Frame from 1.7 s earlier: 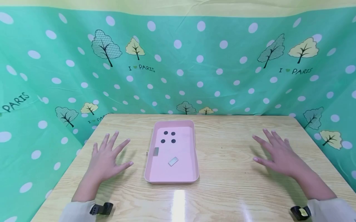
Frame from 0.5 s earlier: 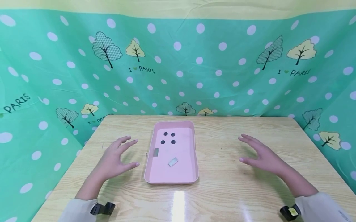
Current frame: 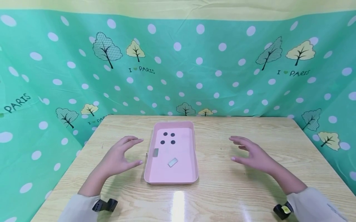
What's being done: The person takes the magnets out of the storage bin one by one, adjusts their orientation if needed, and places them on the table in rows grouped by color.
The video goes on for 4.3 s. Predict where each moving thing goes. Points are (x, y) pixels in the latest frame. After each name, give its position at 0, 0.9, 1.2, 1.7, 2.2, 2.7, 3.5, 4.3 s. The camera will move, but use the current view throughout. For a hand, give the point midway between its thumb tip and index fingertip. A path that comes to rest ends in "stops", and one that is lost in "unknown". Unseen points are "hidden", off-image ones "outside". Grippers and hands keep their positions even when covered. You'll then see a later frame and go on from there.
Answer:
left hand: (139, 152) (146, 150) (149, 149) (149, 149) (149, 148) (146, 145) (145, 143) (147, 141)
right hand: (230, 149) (215, 148) (212, 149) (208, 149) (204, 149) (199, 149) (190, 151) (178, 155)

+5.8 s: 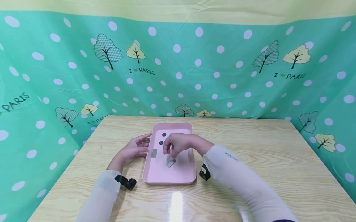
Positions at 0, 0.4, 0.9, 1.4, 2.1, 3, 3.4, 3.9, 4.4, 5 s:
silver rectangular magnet: (171, 163) (171, 163) (171, 163) (170, 163) (171, 163) (169, 150) (171, 149) (176, 148) (190, 144) (201, 142)
right hand: (167, 157) (168, 157) (165, 157) (169, 164) (170, 165) (170, 153) (171, 152) (174, 150) (189, 145) (200, 143)

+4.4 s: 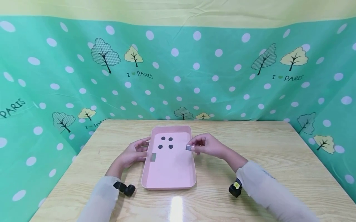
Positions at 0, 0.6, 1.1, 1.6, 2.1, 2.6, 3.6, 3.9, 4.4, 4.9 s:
silver rectangular magnet: (190, 148) (200, 146) (205, 144) (210, 146) stops
right hand: (188, 149) (199, 147) (205, 145) (210, 146) (210, 148) (210, 146) (194, 141) (187, 141) (176, 145) (168, 148)

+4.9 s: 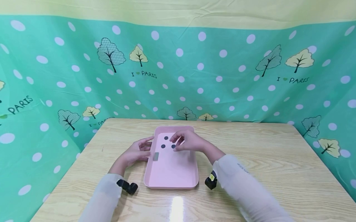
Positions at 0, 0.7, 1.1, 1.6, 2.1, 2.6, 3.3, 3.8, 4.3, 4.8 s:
silver rectangular magnet: (156, 157) (156, 157) (156, 157) (156, 157) (156, 157) (156, 157) (163, 162) (165, 163) (165, 161) (163, 157)
right hand: (170, 148) (161, 151) (160, 149) (158, 147) (156, 156) (153, 159) (162, 163) (164, 163) (162, 160) (160, 156)

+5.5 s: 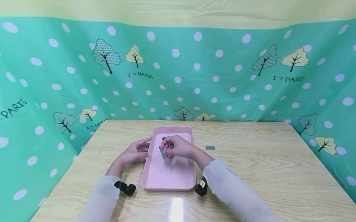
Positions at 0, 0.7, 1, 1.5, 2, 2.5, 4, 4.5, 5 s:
silver rectangular magnet: (164, 153) (171, 151) (176, 150) (182, 152) (189, 152) (195, 151) (218, 150) (226, 149) (230, 149)
right hand: (160, 153) (168, 150) (173, 149) (180, 151) (186, 151) (192, 149) (215, 147) (223, 147) (230, 148)

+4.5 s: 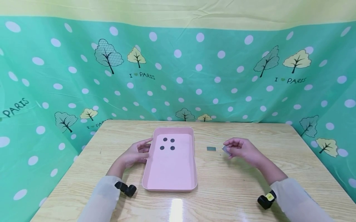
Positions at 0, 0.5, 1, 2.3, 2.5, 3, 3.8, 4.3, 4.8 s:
right hand: (224, 149) (231, 149) (230, 151) (228, 151) (228, 150) (228, 150) (231, 150) (227, 146) (218, 144)

